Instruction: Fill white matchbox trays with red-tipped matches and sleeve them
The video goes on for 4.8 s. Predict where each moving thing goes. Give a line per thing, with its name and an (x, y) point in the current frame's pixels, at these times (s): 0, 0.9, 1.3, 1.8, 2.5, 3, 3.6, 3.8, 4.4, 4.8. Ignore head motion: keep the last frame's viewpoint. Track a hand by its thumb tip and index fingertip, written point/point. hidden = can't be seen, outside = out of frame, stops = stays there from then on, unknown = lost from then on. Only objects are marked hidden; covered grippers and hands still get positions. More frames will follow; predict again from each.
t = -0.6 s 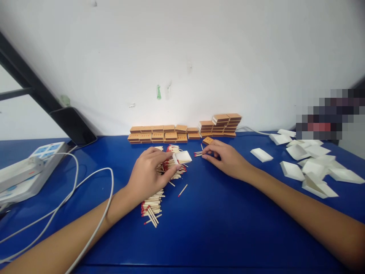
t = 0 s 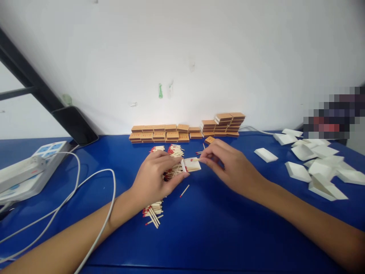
white matchbox tray: (192, 164) (186, 158) (189, 161) (183, 154) (182, 151) (184, 154) (190, 161) (191, 162) (179, 148) (182, 150)
red-tipped match: (185, 191) (185, 191) (185, 191) (185, 191) (204, 144) (202, 148) (192, 159) hidden hidden hidden
left hand: (188, 174)/(186, 161) (184, 166)/(180, 153) (187, 171)/(184, 158) (181, 161)/(177, 151) (180, 160)/(175, 150) (183, 163)/(177, 150) (187, 171)/(186, 157) (187, 171)/(186, 157) (177, 156)/(173, 147) (179, 158)/(176, 149)
right hand: (203, 157)/(204, 161) (206, 153)/(206, 156) (203, 154)/(204, 158) (191, 188)/(190, 186) (207, 144)/(209, 149) (206, 148)/(208, 151) (200, 156)/(202, 161) (199, 158)/(201, 163) (183, 180)/(182, 177) (180, 181)/(183, 183)

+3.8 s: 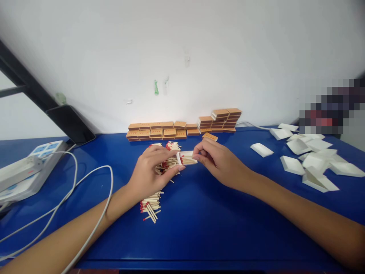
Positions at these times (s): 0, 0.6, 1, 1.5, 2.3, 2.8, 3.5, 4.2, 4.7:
white matchbox tray: (187, 158) (175, 145) (178, 147) (178, 151) (186, 158) (183, 157) stops
small bunch of red-tipped matches: hidden hidden hidden (193, 165) (197, 152) (200, 156) (200, 163) stops
left hand: (183, 167)/(182, 153) (173, 153)/(170, 144) (176, 155)/(172, 145) (176, 159)/(172, 149) (182, 168)/(181, 154) (182, 165)/(178, 154) stops
right hand: (195, 154)/(197, 159) (180, 176)/(179, 173) (177, 177)/(180, 179) (199, 162)/(202, 166) (202, 152)/(206, 157) (204, 157)/(208, 159) (208, 164)/(211, 166) (205, 163)/(208, 165) (204, 159)/(209, 163)

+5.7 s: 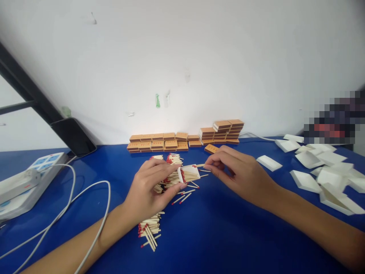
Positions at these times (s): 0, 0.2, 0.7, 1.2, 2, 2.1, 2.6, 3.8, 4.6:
white matchbox tray: (189, 174) (189, 172) (191, 177) (192, 180) (194, 185) stops
small bunch of red-tipped matches: (198, 165) (196, 168) (193, 175) hidden hidden hidden hidden hidden hidden
left hand: (184, 184)/(183, 167) (184, 185)/(183, 168) (185, 189)/(186, 169) (187, 191)/(189, 170) (189, 198)/(194, 177) (189, 198)/(194, 177) (189, 198)/(194, 177) (187, 197)/(193, 175) (187, 194)/(192, 175)
right hand: (208, 166)/(209, 167) (207, 169)/(207, 169) (206, 173)/(206, 175) (203, 178)/(204, 182) (201, 185)/(199, 186) (200, 187)/(196, 188) (200, 183)/(199, 187) (200, 181)/(198, 184) (199, 184)/(194, 185)

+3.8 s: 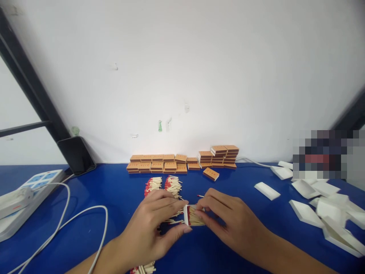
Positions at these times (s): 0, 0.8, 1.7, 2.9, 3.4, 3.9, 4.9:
white matchbox tray: (194, 215) (194, 213) (181, 187) (185, 191) (185, 192) (187, 194) (188, 197)
left hand: (188, 228)/(193, 203) (188, 225)/(192, 203) (176, 197)/(174, 182) (181, 202)/(179, 187) (181, 203)/(179, 186) (183, 205)/(180, 189) (184, 208)/(182, 193)
right hand: (201, 210)/(199, 213) (200, 213)/(195, 215) (203, 210)/(202, 207) (205, 206)/(193, 211) (203, 208)/(204, 211) (209, 203)/(209, 199) (208, 197)/(211, 202)

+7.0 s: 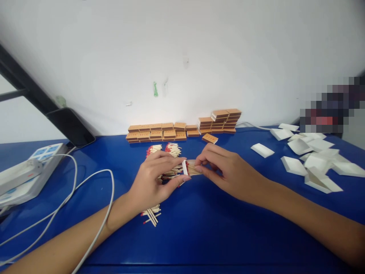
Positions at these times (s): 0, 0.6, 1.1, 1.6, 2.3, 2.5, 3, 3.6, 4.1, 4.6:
white matchbox tray: (192, 167) (180, 151) (180, 152) (182, 157) (182, 155) (182, 156) (183, 155) (182, 154) (181, 153) (183, 156)
small bunch of red-tipped matches: hidden hidden hidden hidden (192, 179) (188, 185) (184, 185) (179, 184) (179, 188) (192, 162)
left hand: (189, 177)/(191, 160) (177, 160)/(173, 148) (178, 161)/(173, 149) (180, 164)/(175, 151) (181, 165)/(178, 151) (180, 164)/(177, 151) (181, 165)/(177, 151) (180, 163)/(177, 150) (179, 162)/(175, 149) (181, 166)/(177, 152)
right hand: (198, 165)/(199, 168) (198, 164)/(200, 166) (202, 168)/(203, 172) (198, 170)/(193, 171) (199, 174)/(202, 178) (194, 179)/(197, 184) (190, 180)/(191, 182) (186, 182)/(187, 184) (185, 183)/(187, 185) (199, 161)/(201, 164)

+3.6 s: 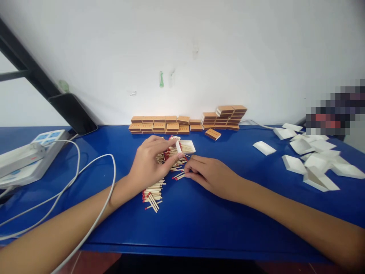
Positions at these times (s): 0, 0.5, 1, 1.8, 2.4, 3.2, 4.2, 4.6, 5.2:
white matchbox tray: (186, 147) (185, 146) (187, 149) (192, 155) (183, 143) (182, 143) (181, 141) (182, 142) (182, 144)
small bunch of red-tipped matches: (180, 177) (180, 180) (195, 156) (195, 153) hidden hidden hidden hidden hidden
red-tipped match: hidden hidden (189, 170) (189, 170) (189, 170) (179, 177) (175, 176) (174, 176) (183, 177)
left hand: (183, 156)/(182, 142) (183, 154)/(179, 141) (185, 159)/(182, 144) (189, 165)/(189, 148) (181, 151)/(178, 140) (179, 150)/(177, 139) (179, 149)/(176, 137) (179, 150)/(176, 137) (181, 152)/(177, 139)
right hand: (188, 174)/(188, 176) (187, 175)/(189, 177) (202, 155)/(204, 158) (203, 151)/(203, 154) (199, 160)/(198, 160) (187, 173)/(188, 176) (180, 174)/(181, 174) (182, 174)/(183, 177) (188, 177)/(191, 178)

